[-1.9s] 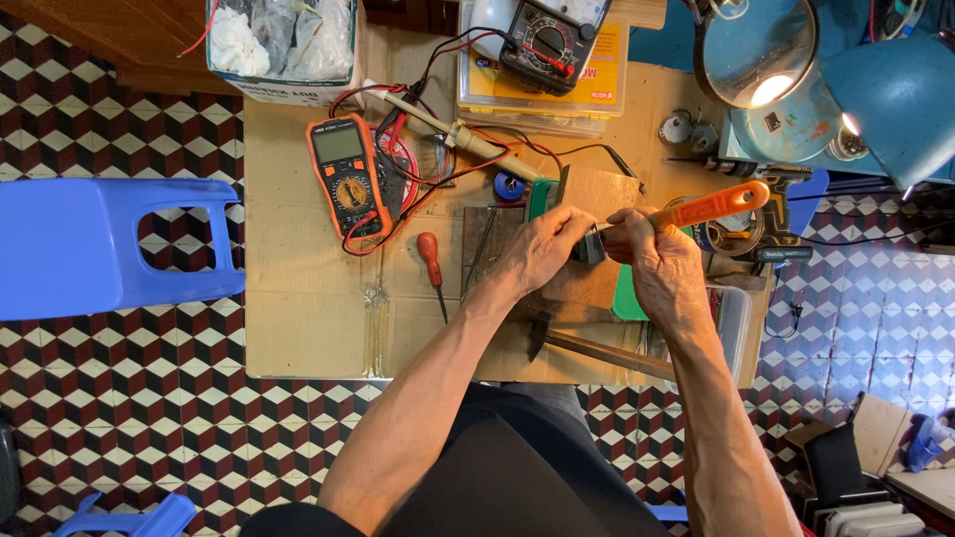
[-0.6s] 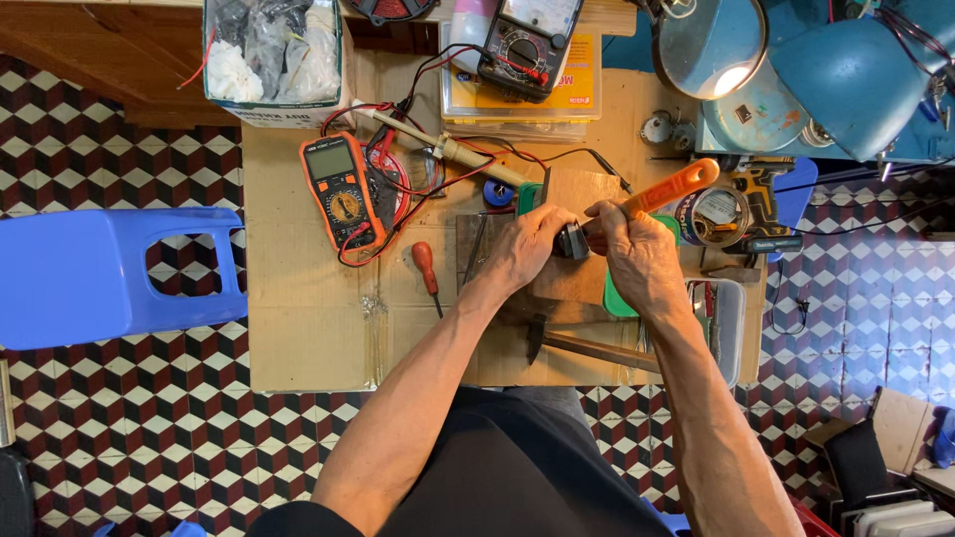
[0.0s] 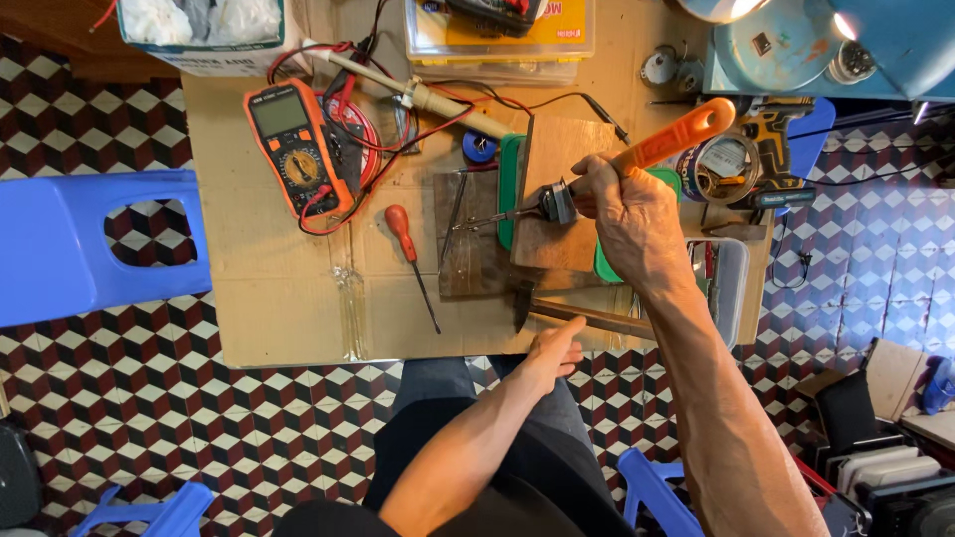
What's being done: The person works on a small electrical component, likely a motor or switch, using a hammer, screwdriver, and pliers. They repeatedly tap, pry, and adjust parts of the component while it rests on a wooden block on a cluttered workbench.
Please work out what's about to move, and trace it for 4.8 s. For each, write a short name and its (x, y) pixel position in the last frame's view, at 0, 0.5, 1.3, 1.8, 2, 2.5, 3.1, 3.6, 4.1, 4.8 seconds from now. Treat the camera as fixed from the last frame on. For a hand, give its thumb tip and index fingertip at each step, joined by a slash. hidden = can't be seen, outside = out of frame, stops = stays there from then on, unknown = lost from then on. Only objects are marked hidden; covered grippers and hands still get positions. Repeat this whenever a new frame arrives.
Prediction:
orange-handled knife: (630, 161) (633, 163) (636, 176) (644, 175) (643, 176) (640, 177) (639, 177) (640, 179) (636, 178) (634, 189)
wooden-handled hammer: (580, 316) (556, 400) (467, 234) (471, 226) (471, 225) (474, 219) (476, 219) (475, 223) (375, 356) (425, 278)
left hand: (582, 320)/(577, 337) (541, 342)/(541, 350) (513, 207)/(508, 175) (527, 205)/(525, 174) (530, 206)/(525, 173) (529, 206)/(527, 175) (533, 209)/(528, 178) (532, 207)/(529, 180) (417, 350)/(405, 343) (555, 264)/(534, 196)
right hand: (597, 163)/(577, 178) (597, 171)/(580, 183) (596, 178)/(581, 183) (601, 179)/(581, 182) (602, 179)/(580, 184) (601, 177)/(581, 184) (598, 179)/(581, 196) (599, 181)/(584, 187) (602, 181)/(584, 182) (596, 186)/(585, 173)

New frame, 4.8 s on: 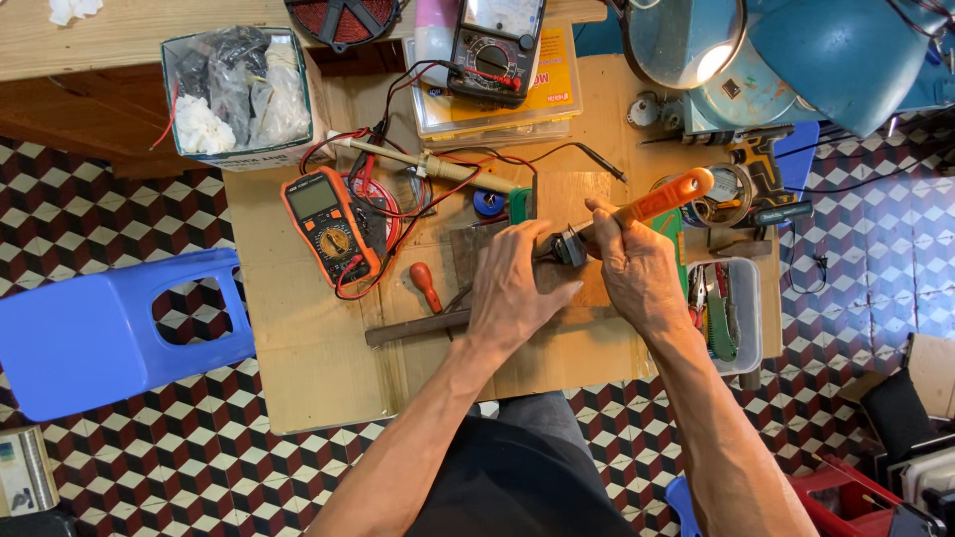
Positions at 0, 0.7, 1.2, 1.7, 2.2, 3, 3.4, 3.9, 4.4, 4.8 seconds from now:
left hand: (573, 289)/(543, 231) (585, 261)/(564, 222) (593, 258)/(567, 216) (587, 257)/(564, 216) stops

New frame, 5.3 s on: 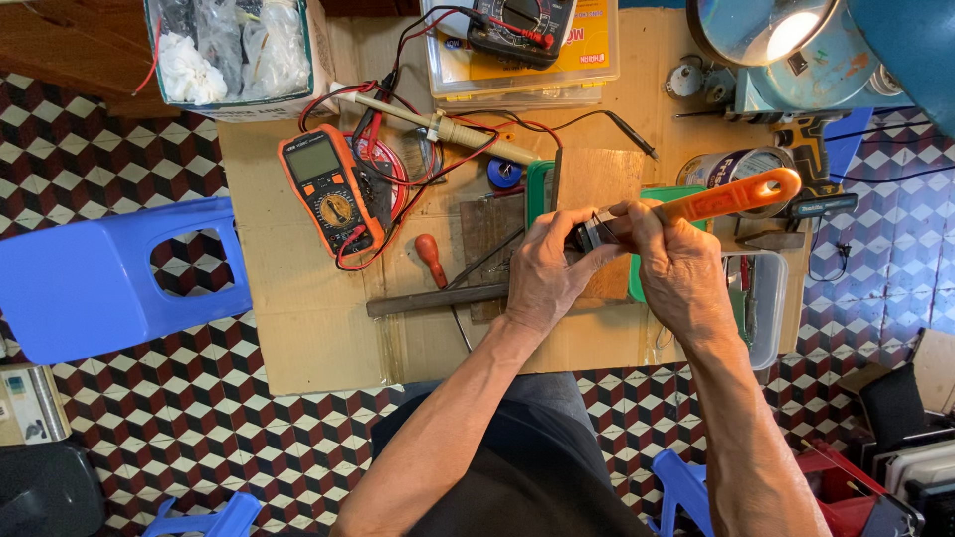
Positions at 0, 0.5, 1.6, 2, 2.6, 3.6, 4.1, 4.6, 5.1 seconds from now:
orange-handled knife: (680, 209) (690, 219) (667, 226) (656, 227) (657, 216) (633, 167) (656, 195) (676, 225) (676, 195)
right hand: (639, 210)/(616, 217) (650, 214)/(623, 215) (630, 215)/(614, 210) (617, 222)/(610, 214) (618, 213)/(613, 209) (606, 181)/(614, 193) (619, 196)/(620, 193) (638, 214)/(634, 209) (628, 210)/(620, 206)

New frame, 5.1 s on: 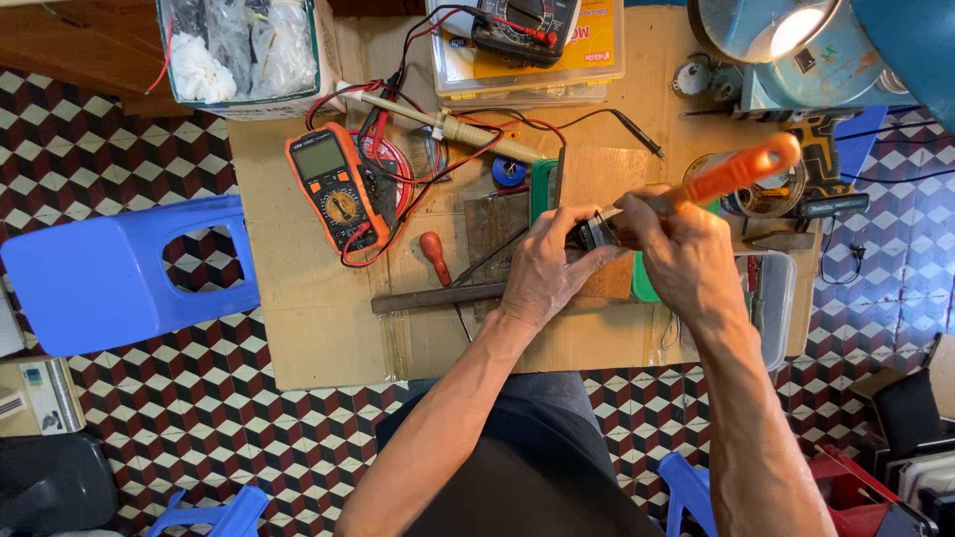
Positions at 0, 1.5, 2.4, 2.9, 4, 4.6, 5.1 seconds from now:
orange-handled knife: (686, 192) (619, 449) (636, 297) (636, 295) (624, 299) (619, 296) (611, 296)
small transformer with wires: (597, 231) (605, 238) (604, 249) stops
left hand: (620, 255)/(592, 212) (607, 267)/(583, 223) (603, 275)/(577, 235) (602, 280)/(576, 233) (591, 277)/(568, 239) stops
right hand: (637, 208)/(629, 204) (642, 506)/(632, 419) (647, 321)/(635, 277) (648, 312)/(631, 277) (632, 317)/(619, 282) (628, 322)/(622, 284) (616, 334)/(621, 290)

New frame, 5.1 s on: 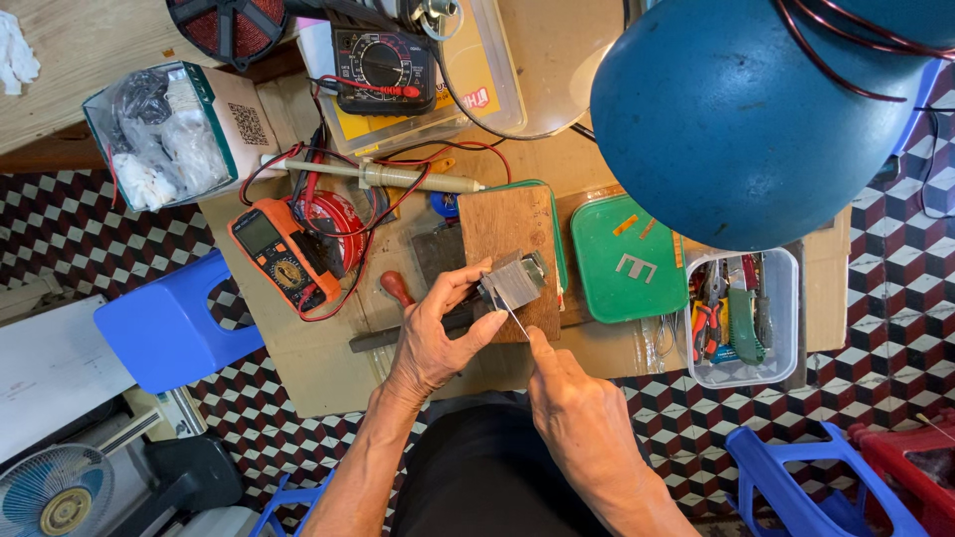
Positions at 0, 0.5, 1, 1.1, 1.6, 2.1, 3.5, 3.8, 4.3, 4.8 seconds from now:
orange-handled knife: (527, 336) (533, 337) (508, 308) (506, 307) (526, 300) (527, 300) (528, 312) (544, 319) (542, 323) (548, 316)
left hand: (500, 317)/(480, 271) (501, 318)/(481, 272) (503, 318)/(476, 269) (503, 311)/(476, 265) (519, 306)/(491, 268) (524, 302)/(492, 265) (530, 296)/(494, 260) (529, 295)/(495, 256) (527, 298)/(492, 261) (526, 299)/(489, 263)
right hand: (535, 376)/(536, 329) (543, 366)/(533, 322) (542, 371)/(518, 303) (542, 370)/(515, 302) (559, 353)/(536, 298) (558, 354)/(533, 296) (553, 352)/(525, 299) (567, 361)/(548, 310) (562, 359)/(539, 307) (564, 353)/(556, 305)

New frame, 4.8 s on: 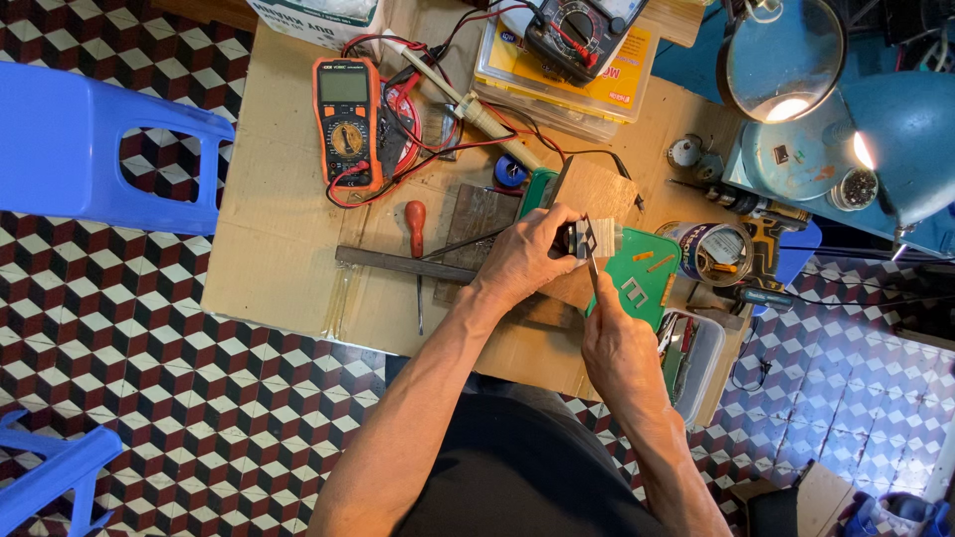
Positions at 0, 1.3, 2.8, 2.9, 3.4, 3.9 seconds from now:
wooden-handled hammer: (428, 268) (421, 305) (541, 298) stops
left hand: (583, 259)/(575, 218) (416, 321)/(402, 305) (531, 318)/(541, 269) (532, 317)/(540, 271) (536, 321)/(541, 272) (527, 323)/(532, 275)
right hand: (595, 311)/(602, 274) (596, 309)/(608, 283) (596, 305)/(598, 303) (596, 304)/(599, 301) (595, 304)/(596, 304) (594, 304)/(598, 314)

